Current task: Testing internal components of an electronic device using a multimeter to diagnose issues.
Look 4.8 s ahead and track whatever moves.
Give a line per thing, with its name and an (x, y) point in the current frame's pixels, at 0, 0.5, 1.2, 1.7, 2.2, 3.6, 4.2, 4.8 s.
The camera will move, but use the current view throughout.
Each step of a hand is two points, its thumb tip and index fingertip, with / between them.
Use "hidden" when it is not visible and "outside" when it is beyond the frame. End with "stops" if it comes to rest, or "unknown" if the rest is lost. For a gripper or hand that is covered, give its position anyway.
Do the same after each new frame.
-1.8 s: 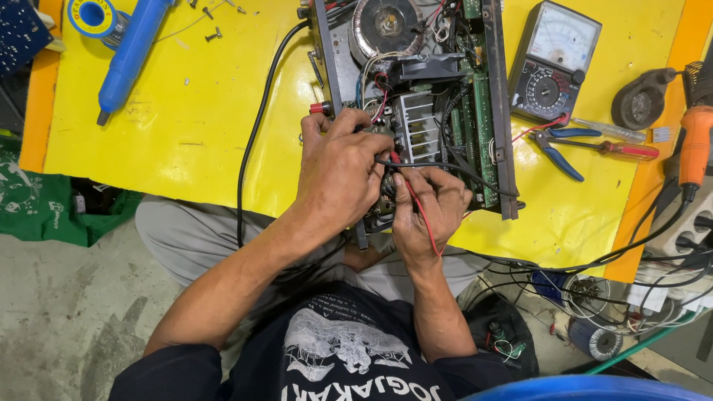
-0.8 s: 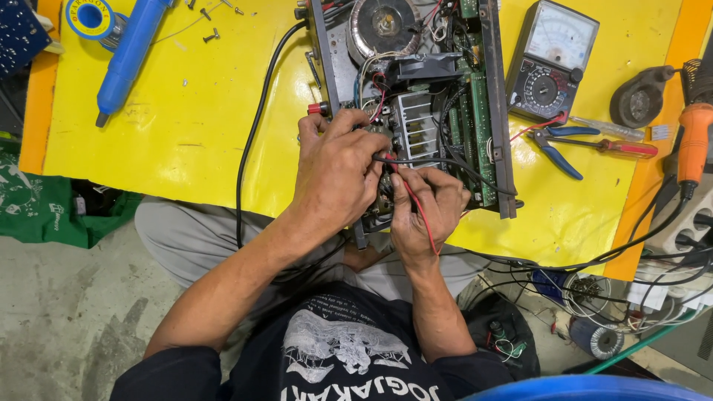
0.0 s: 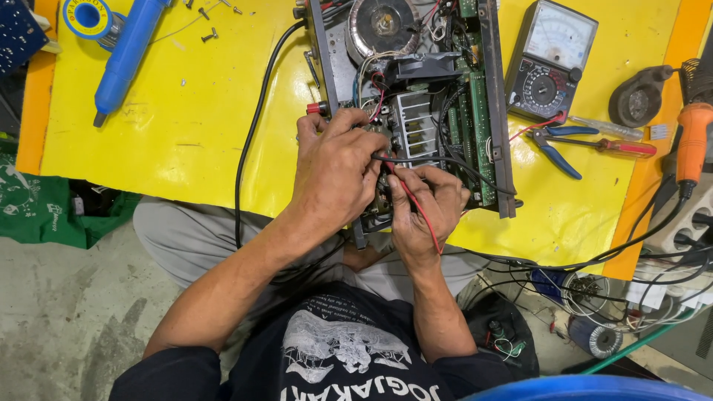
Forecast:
red multimeter probe: (390, 166) (388, 164) (388, 164) (393, 162) (393, 162) (395, 167) (393, 193) (388, 192)
black multimeter probe: (375, 156) (376, 152) (376, 152) (376, 155) (375, 156) (375, 154) (359, 156) (367, 167)
left hand: (378, 159)/(387, 153) (378, 158)/(385, 152) (378, 157)/(387, 151) (380, 154)/(388, 150) (379, 153)/(388, 149) (382, 151)/(390, 149) (373, 172)/(372, 168) (370, 174)/(372, 169)
right hand: (392, 175)/(400, 167) (391, 175)/(397, 167) (390, 175)/(396, 168) (393, 173)/(400, 168) (394, 174)/(401, 167) (398, 175)/(403, 169) (404, 202)/(407, 202) (394, 200)/(396, 201)

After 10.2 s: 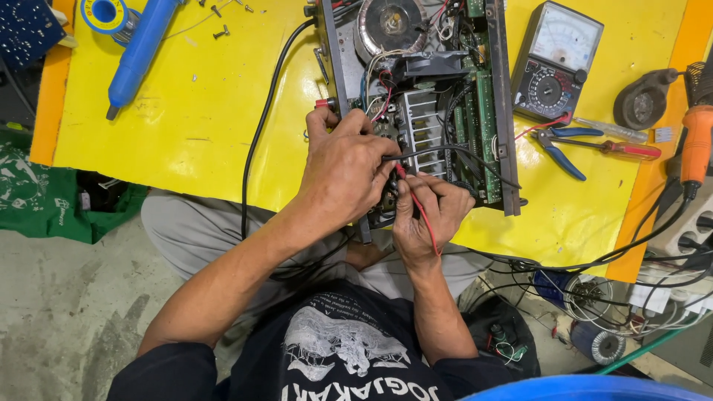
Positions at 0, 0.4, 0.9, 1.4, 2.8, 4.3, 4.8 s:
red multimeter probe: (401, 172) (408, 171) (409, 149) (400, 125) (391, 117) stops
black multimeter probe: (385, 158) (380, 143) (371, 134) (368, 85) (381, 90) stops
left hand: (389, 163)/(395, 159) (385, 139)/(393, 132) (380, 126)/(389, 123) (382, 92)/(381, 76) (386, 96)/(385, 85) stops
right hand: (402, 180)/(408, 177) (409, 182)/(415, 180) (410, 159)/(417, 151) (406, 136)/(411, 135) (396, 124)/(401, 127) (395, 121)/(398, 121) (401, 119)/(404, 117)

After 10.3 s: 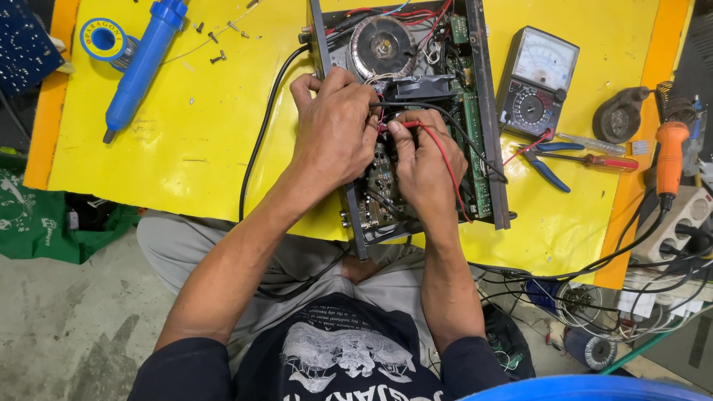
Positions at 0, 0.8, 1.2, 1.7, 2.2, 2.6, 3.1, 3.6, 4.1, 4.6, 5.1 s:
red multimeter probe: (393, 126) (382, 161) (377, 173) (375, 174) (374, 174) (374, 173) (375, 174) (376, 175) (376, 175) (385, 158) (407, 202)
black multimeter probe: (372, 106) (372, 104) (371, 104) (371, 105) (370, 105) (369, 107) (369, 109) (371, 107) (370, 108) (373, 110) (368, 170)
left hand: (362, 124)/(369, 117) (370, 120)/(370, 119) (372, 120)/(371, 118) (372, 120)/(372, 114) (370, 120)/(372, 116) (370, 120)/(373, 115) (369, 120)/(372, 117) (371, 121)/(371, 116) (370, 121)/(371, 116) (378, 119)/(374, 114) (379, 163)/(385, 158)
right hand: (396, 123)/(399, 125) (376, 162)/(380, 150) (378, 166)/(376, 159) (379, 171)/(375, 160) (380, 172)/(374, 159) (378, 171)/(374, 159) (379, 171)/(376, 159) (380, 168)/(374, 161) (381, 169)/(375, 158) (388, 176)/(387, 166) (407, 216)/(416, 214)

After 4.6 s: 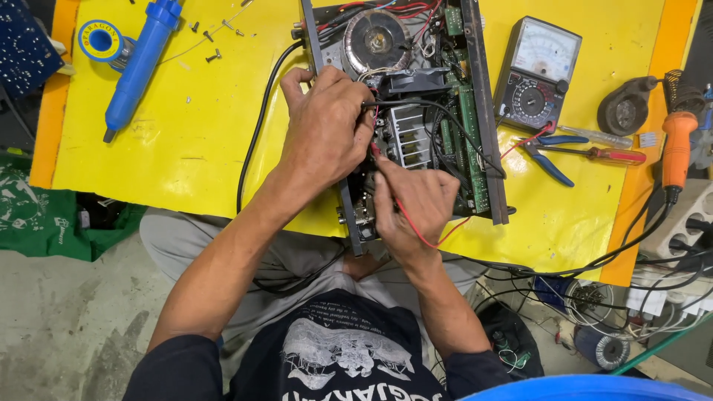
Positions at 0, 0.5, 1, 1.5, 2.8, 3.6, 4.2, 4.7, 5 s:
red multimeter probe: (377, 154) (401, 198) (390, 190) (387, 190) (389, 185) (390, 183) (389, 183) (393, 189) (400, 198)
black multimeter probe: (365, 106) (357, 166) (373, 173) (372, 172) (376, 171) (376, 171) (375, 172) (374, 172) (371, 183)
left hand: (370, 115)/(366, 109) (369, 158)/(374, 154) (381, 173)/(385, 170) (380, 176)/(382, 172) (381, 174)/(386, 171) (382, 175)/(385, 172) (380, 178)/(385, 173) (385, 175)/(387, 171) (394, 191)/(393, 187)
right hand: (380, 172)/(379, 162) (401, 213)/(410, 210) (392, 198)/(395, 195) (386, 194)/(390, 191) (388, 193)/(394, 192) (389, 190)/(393, 187) (390, 189)/(394, 187) (390, 198)/(396, 193) (392, 201)/(397, 188)

